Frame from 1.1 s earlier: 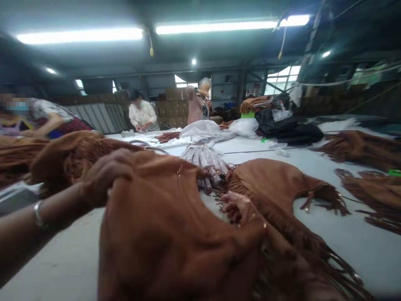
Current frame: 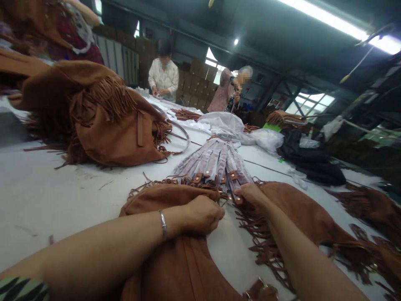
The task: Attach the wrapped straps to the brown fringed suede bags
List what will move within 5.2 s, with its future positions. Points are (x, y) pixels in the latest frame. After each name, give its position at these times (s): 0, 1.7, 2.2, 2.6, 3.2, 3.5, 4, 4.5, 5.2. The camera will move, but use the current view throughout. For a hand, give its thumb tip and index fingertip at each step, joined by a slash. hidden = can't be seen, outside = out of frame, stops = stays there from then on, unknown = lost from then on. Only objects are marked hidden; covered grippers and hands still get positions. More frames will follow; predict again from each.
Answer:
brown fringed suede bag: (175, 251) outside outside (175, 289) (166, 295) outside outside (165, 284) outside
plastic-wrapped brown strap: (231, 171) (241, 274) (234, 280) (357, 275) (322, 282) (310, 278) (315, 288) (259, 249) (258, 266)
left hand: (214, 222)/(213, 223) (243, 192)/(245, 210) (253, 217)/(244, 235) (222, 195)/(215, 196) (232, 203)/(218, 206) (228, 221)/(216, 218) (228, 210)/(220, 211) (225, 205)/(221, 203) (223, 215)/(217, 212)
right hand: (231, 188)/(234, 195) (287, 248)/(263, 248) (266, 182)/(262, 190) (254, 208)/(257, 214) (245, 204)/(237, 207) (231, 209)/(228, 214) (247, 208)/(238, 211) (246, 206)/(237, 212) (232, 213)/(233, 225)

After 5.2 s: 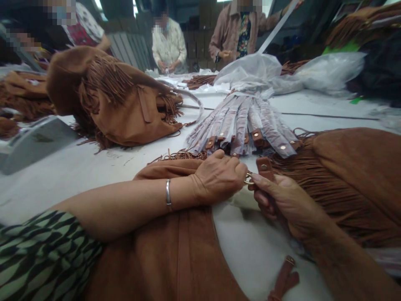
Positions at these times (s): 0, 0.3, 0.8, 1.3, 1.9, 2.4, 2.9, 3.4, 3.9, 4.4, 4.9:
brown fringed suede bag: (172, 251) (167, 250) (165, 247) (165, 247) (167, 255) (168, 246) (169, 255) (170, 249) (169, 253) (165, 253) (166, 253)
plastic-wrapped brown strap: (294, 234) (294, 236) (285, 235) (288, 239) (295, 252) (283, 245) (295, 254) (283, 244) (311, 258) stops
left hand: (244, 177)/(238, 175) (237, 196)/(239, 182) (239, 193)/(237, 177) (231, 196)/(233, 183) (231, 196)/(233, 187) (254, 193)/(238, 181) (246, 201)/(242, 186) (247, 195)/(240, 181) (247, 198)/(240, 185) (246, 200)/(242, 188) (246, 206)/(246, 194)
right hand: (252, 172)/(259, 187) (249, 179)/(257, 191) (246, 181)/(251, 185) (248, 178)/(258, 191) (244, 179)/(254, 192) (250, 171)/(257, 184) (248, 177)/(258, 191) (248, 172)/(256, 186) (263, 173)/(261, 184) (262, 177)/(267, 202) (258, 177)/(267, 206)

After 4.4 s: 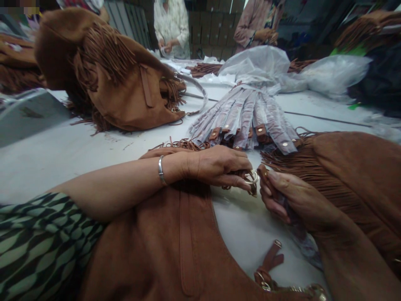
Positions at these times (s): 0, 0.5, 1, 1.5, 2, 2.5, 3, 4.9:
brown fringed suede bag: (169, 234) (170, 234) (169, 238) (169, 242) (171, 238) (171, 237) (170, 236) (167, 257)
plastic-wrapped brown strap: (305, 242) (306, 241) (301, 243) (302, 248) (302, 245) (305, 236) (310, 240) (277, 152)
left hand: (249, 190)/(245, 179) (249, 195)/(248, 184) (249, 200)/(256, 192) (248, 204)/(251, 200) (251, 191)/(240, 182) (250, 186)/(243, 178) (243, 180)/(253, 170) (271, 196)/(244, 197)
right hand: (266, 169)/(267, 193) (262, 169)/(267, 197) (262, 175)/(266, 203) (264, 186)/(272, 213) (259, 185)/(270, 214) (260, 181)/(270, 205) (260, 173)/(261, 195) (284, 145)/(289, 158)

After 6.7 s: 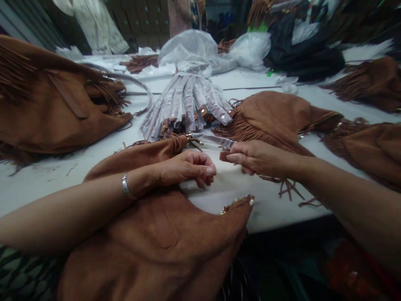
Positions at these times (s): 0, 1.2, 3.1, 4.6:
brown fringed suede bag: (157, 234) (158, 250) (138, 229) (111, 261)
plastic-wrapped brown strap: (219, 142) (235, 150) (197, 137) (191, 144)
left hand: (218, 174)/(214, 176) (217, 156)/(212, 159) (205, 153)/(201, 159) (205, 179)/(200, 180)
right hand: (227, 159)/(233, 165) (259, 125)/(256, 143) (215, 148)/(222, 151) (218, 149)/(232, 161)

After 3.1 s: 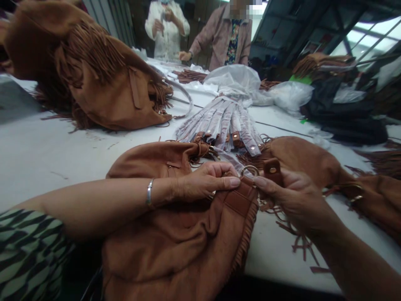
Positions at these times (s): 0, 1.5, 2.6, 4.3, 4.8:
brown fringed suede bag: (175, 226) (156, 244) (165, 243) (161, 241) (146, 209)
plastic-wrapped brown strap: (235, 162) (231, 167) (241, 173) hidden (243, 170)
left hand: (246, 181)/(234, 183) (246, 206)/(233, 203) (246, 213)/(231, 210) (241, 203)/(226, 201) (252, 213)/(240, 198)
right hand: (251, 179)/(254, 183) (260, 183)/(265, 197) (256, 194)/(262, 192) unknown

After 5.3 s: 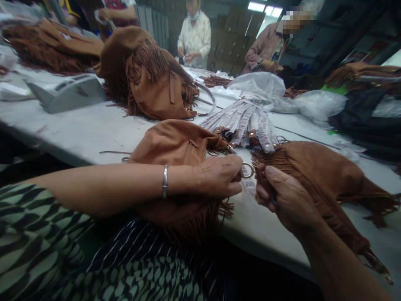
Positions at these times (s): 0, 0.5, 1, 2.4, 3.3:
brown fringed suede bag: (182, 167) (177, 160) (179, 160) (178, 159) (184, 159)
plastic-wrapped brown strap: (251, 186) (238, 165) (238, 167) (238, 170) (249, 180)
left hand: (237, 185)/(237, 176) (233, 175)/(222, 174) (236, 179)/(222, 178) (238, 196)/(226, 187) (232, 179)/(219, 173)
right hand: (266, 165)/(257, 175) (241, 152)/(237, 163) (237, 157)/(237, 171) (243, 180)/(248, 194) (245, 177)/(239, 183)

